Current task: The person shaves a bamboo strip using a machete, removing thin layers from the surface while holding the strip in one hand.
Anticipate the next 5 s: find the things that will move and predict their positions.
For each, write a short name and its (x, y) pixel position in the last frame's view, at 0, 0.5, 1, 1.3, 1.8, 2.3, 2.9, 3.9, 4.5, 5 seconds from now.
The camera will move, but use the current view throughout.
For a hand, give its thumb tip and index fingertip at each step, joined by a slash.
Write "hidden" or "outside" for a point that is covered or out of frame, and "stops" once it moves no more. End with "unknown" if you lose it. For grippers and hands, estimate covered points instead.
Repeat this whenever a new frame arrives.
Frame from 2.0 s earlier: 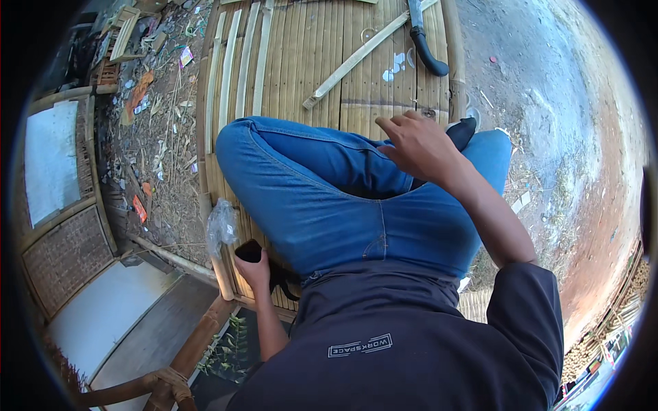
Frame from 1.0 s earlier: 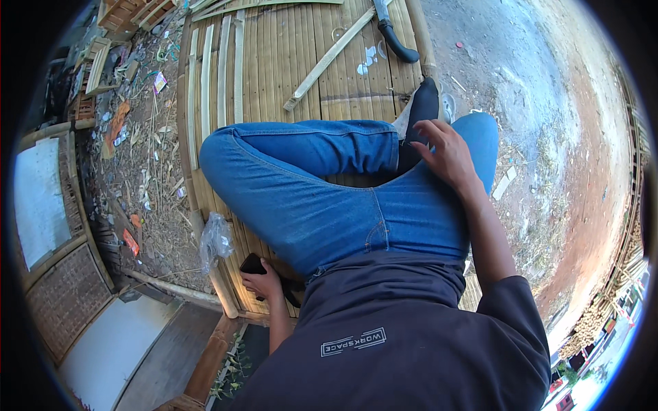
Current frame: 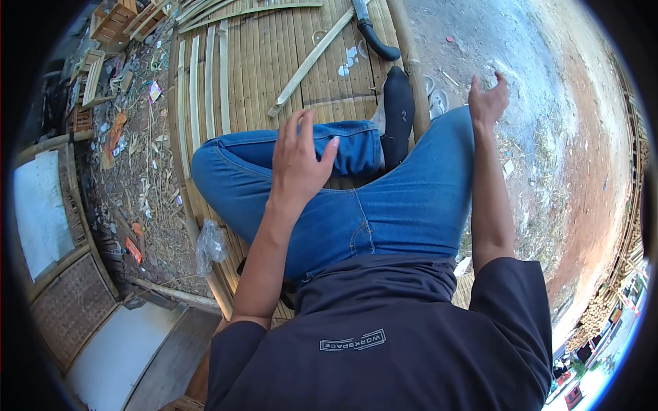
machete with black handle: (362, 12) (362, 12) (362, 12) (362, 12) (362, 12) (362, 12) (362, 12) outside outside outside
bamboo strip with a node: (311, 61) (311, 61) (311, 61) (311, 61) (311, 61) (311, 61) (311, 61) (343, 50) (339, 54) (306, 32)
left hand: (332, 139)/(307, 110) (448, 133)/(453, 104) (404, 186)/(406, 171) (400, 282)/(402, 248) (416, 302)/(420, 271) (410, 314)/(415, 285) (330, 119)/(323, 109) (337, 82)/(329, 94) (354, 53)/(358, 69) (312, 34)/(316, 60)
right hand: (471, 73)/(482, 75) (512, 251)/(517, 246) (484, 159)/(491, 140) (359, 131)/(361, 103) (513, 116)/(521, 107) (478, 19)/outside (418, 34)/(426, 27) (409, 0)/(426, 15) (398, 20)/(416, 24) (382, 26)/(401, 26)

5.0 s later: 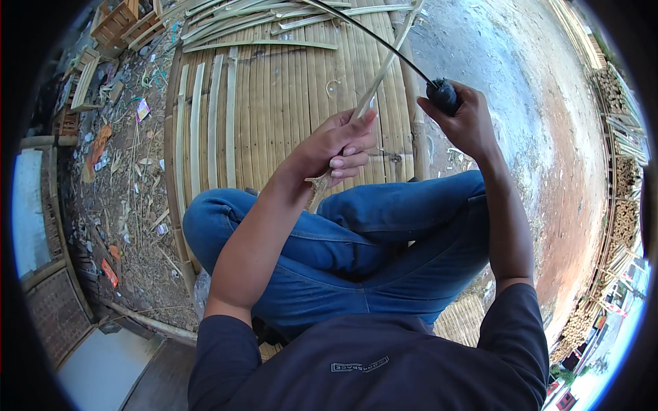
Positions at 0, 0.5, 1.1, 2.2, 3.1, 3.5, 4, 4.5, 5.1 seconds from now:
machete with black handle: (386, 44) (363, 70) (432, 36) (461, 89) (446, 109) (503, 107) (468, 90) (473, 96) (467, 92)
bamboo strip with a node: (364, 105) (381, 115) (410, 129) (437, 148) (422, 160) (431, 154) (442, 157) (436, 165) (438, 163)
left hand: (363, 103)/(362, 131) (371, 182)/(353, 169) (376, 210)/(361, 190) (414, 198)/(401, 190) (394, 217)/(394, 200) (394, 217)/(391, 202) (392, 230)/(390, 213) (400, 215)/(390, 202) (387, 213)/(389, 199)
right hand: (421, 101)/(434, 100) (441, 115)/(442, 110) (491, 93)/(493, 91) (483, 134)/(488, 138) (478, 150)/(482, 148) (496, 140)/(500, 151) (484, 140)/(487, 143) (487, 141)/(491, 144) (493, 146)/(494, 142)

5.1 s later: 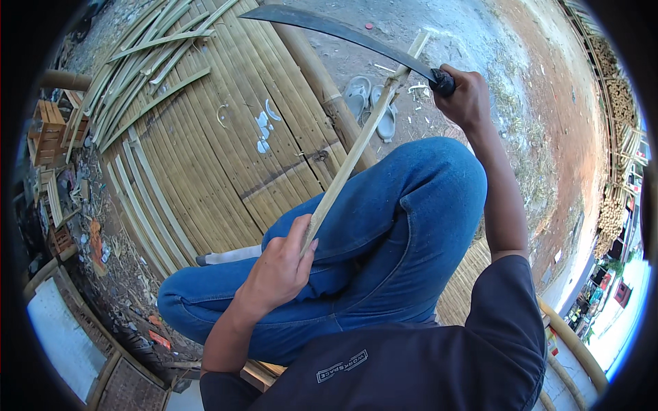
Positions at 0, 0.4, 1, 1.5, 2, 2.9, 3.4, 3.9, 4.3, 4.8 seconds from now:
machete with black handle: (360, 38) (428, 35) (365, 52) (362, 57) (473, 29) (336, 41) (359, 42) (475, 25) (313, 33) (297, 32)
bamboo strip with a node: (352, 159) (366, 170) (344, 160) (342, 164) (313, 146) (320, 157) (339, 161) (300, 140) (295, 140) (298, 149)
left hand: (315, 244)/(313, 224) (319, 246)/(320, 223) (305, 232)/(302, 199) (305, 232)/(300, 201) (288, 228)/(278, 199) (296, 209)/(301, 214) (310, 215)/(306, 225) (277, 200)/(277, 209) (302, 212)/(292, 211) (308, 232)/(299, 225)
right hand: (436, 85)/(436, 80) (458, 77)/(463, 77) (437, 98)/(434, 87) (439, 97)/(441, 93) (490, 78)/(499, 83) (414, 76)/(427, 77) (443, 77)/(445, 76) (489, 71)/(499, 78) (415, 74)/(414, 66) (387, 61)/(410, 63)

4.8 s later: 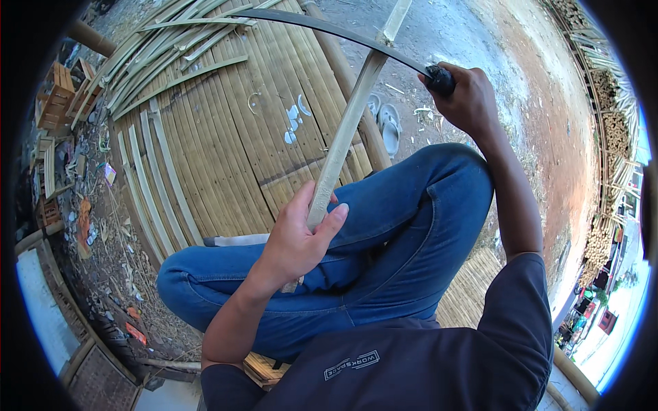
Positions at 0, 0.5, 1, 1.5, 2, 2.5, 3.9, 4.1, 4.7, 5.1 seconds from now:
machete with black handle: (352, 37) (358, 46) (358, 40) (352, 46) (456, 21) (332, 24) (366, 33) (367, 35) (483, 18) (476, 24)
bamboo strip with a node: (344, 134) (351, 143) (346, 139) (340, 148) (327, 142) (323, 127) (343, 150) (345, 150) (351, 166) (344, 148)
left hand: (345, 209)/(332, 205) (348, 208)/(340, 208) (333, 193)/(338, 198) (332, 198)/(339, 203) (325, 207)/(330, 209) (313, 193)/(321, 180) (324, 201)/(326, 201) (327, 202)/(327, 202) (324, 212)/(322, 209) (326, 200)/(327, 202)
right hand: (423, 75)/(439, 80) (437, 86)/(434, 77) (437, 80)/(435, 71) (431, 77)/(429, 71) (468, 60)/(477, 64) (397, 58)/(401, 53) (426, 69)/(428, 65) (431, 70)/(430, 65) (496, 62)/(509, 67) (488, 65)/(499, 74)

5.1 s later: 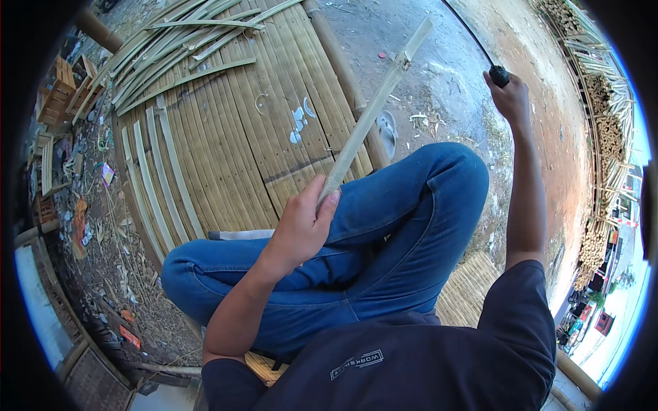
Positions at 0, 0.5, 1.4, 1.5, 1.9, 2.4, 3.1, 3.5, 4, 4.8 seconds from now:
machete with black handle: (473, 35) (379, 27) (482, 34) (467, 36) (313, 35) (267, 79) (285, 67) (258, 22) (275, 9) (284, 144)
bamboo strip with a node: (353, 144) (364, 152) (337, 137) (333, 149) (322, 135) (331, 124) (323, 107) (251, 111) (182, 117) (315, 206)
left hand: (335, 192)/(335, 195) (340, 201)/(347, 222) (328, 186)/(337, 205) (320, 186)/(332, 204) (328, 177)/(323, 178) (308, 173)/(290, 165) (313, 200)/(296, 158) (286, 128)/(275, 110) (150, 83)/(172, 68) (313, 183)/(328, 190)
right hand: (483, 73)/(493, 81) (449, 72)/(453, 70) (490, 80)/(499, 89) (468, 70)/(478, 82) (383, 70)/(384, 50) (346, 98)/(349, 86) (343, 106)/(358, 101) (285, 108)/(292, 116) (345, 94)/(358, 99) (378, 141)/(380, 134)

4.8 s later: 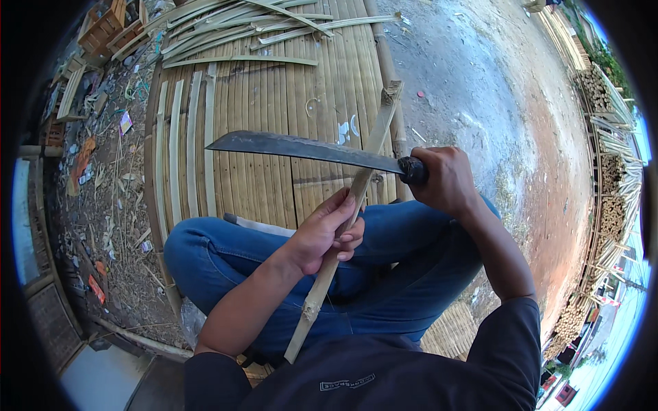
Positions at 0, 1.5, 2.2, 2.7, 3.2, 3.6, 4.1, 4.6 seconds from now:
machete with black handle: (329, 152) (327, 165) (330, 154) (364, 106) (348, 147) (347, 155) (408, 107) (417, 111)
bamboo strip with a node: (347, 218) (351, 211) (351, 212) (349, 222) (341, 233) (340, 236) (369, 225) (387, 213)
left hand: (352, 196)/(364, 206) (372, 206)/(365, 199) (372, 212)/(359, 204) (368, 220)/(357, 219) (359, 221)/(352, 232) (354, 215)/(357, 223) (390, 187)/(392, 193) (408, 179)/(414, 185)
right hand: (414, 174)/(418, 169) (400, 162)/(416, 170) (409, 150)/(425, 158) (438, 132)/(445, 133) (420, 154)/(425, 152) (420, 162)/(423, 160) (474, 147)/(476, 144) (472, 141)/(474, 139)

